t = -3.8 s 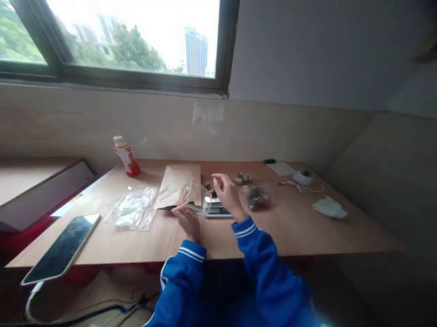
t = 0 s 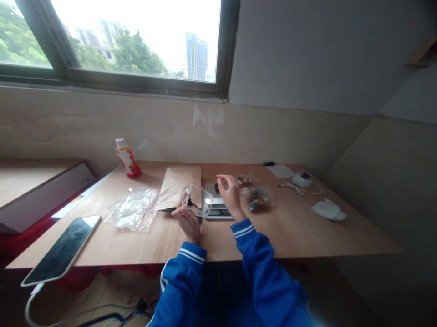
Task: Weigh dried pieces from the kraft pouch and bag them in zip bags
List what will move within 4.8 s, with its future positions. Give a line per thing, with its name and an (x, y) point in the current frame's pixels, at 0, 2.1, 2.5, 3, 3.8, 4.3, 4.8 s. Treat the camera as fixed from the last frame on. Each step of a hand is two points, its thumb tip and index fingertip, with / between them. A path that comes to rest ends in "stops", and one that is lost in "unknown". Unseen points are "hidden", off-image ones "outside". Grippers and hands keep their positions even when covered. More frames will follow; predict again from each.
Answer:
clear zip bag: hidden (201, 209) (221, 225) stops
right hand: (218, 183)/(215, 179) (208, 215)/(211, 198) (243, 215)/(229, 206) (241, 209)/(236, 211) (244, 209)/(237, 207) (243, 209)/(241, 209) (245, 209)/(242, 210)

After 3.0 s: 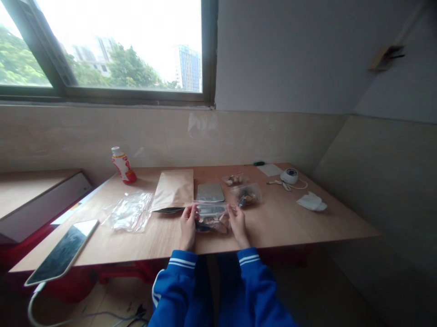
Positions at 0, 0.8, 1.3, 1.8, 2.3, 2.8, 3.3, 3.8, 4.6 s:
left hand: (196, 206)/(199, 207) (195, 208)/(198, 208) (196, 209)/(199, 208) (197, 209)/(199, 209) (200, 210)/(200, 209) (200, 210)/(201, 210) (202, 210)/(204, 210) (201, 210)/(203, 209) (204, 212)/(205, 211)

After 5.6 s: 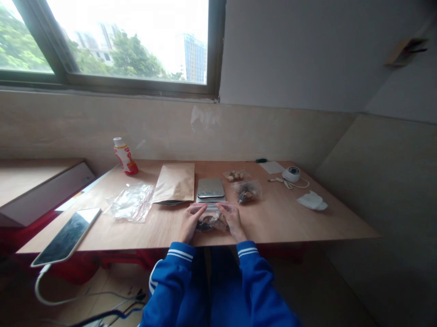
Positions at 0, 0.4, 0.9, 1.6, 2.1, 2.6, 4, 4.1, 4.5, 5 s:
clear zip bag: (211, 218) (211, 219) (209, 219) (207, 217) (247, 196) (250, 196) (244, 185) stops
left hand: (207, 206)/(208, 206) (209, 207)/(211, 205) (207, 206)/(210, 206) (203, 205)/(206, 206) (190, 200)/(198, 207) (194, 203)/(202, 209) (173, 196)/(176, 191) (174, 196)/(177, 191) (176, 196)/(179, 190) (178, 198)/(181, 191)
right hand: (218, 205)/(216, 205) (214, 206)/(212, 207) (211, 206)/(211, 206) (213, 202)/(207, 206) (258, 180)/(256, 186) (239, 204)/(252, 195) unknown

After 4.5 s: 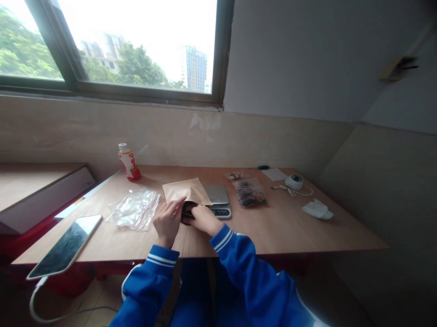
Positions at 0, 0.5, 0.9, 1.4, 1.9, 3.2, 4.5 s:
handful of brown dried slices: hidden hidden (191, 210) (193, 200) (194, 196) (213, 191) (213, 192)
left hand: (181, 203)/(184, 198) (184, 206)/(186, 199) (185, 203)/(187, 197) (187, 193)/(189, 190) (186, 189)/(187, 187) (175, 193)/(177, 190) (175, 195)/(177, 192)

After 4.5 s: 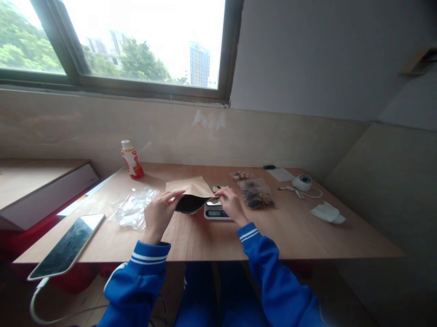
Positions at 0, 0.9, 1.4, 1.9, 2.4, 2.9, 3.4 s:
left hand: (179, 195)/(182, 191) (176, 207)/(180, 200) (180, 207)/(183, 202) (181, 208)/(184, 203) (182, 206)/(185, 201) (180, 205)/(182, 200) (172, 210)/(175, 205)

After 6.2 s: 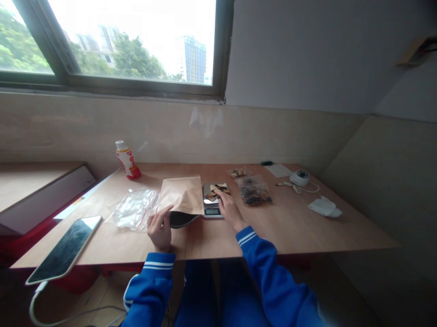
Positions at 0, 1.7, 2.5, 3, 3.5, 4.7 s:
right hand: (220, 201)/(213, 194) (183, 215)/(176, 213) (190, 224)/(182, 220) (187, 226)/(178, 222) (210, 187)/(205, 186) (249, 206)/(243, 206)

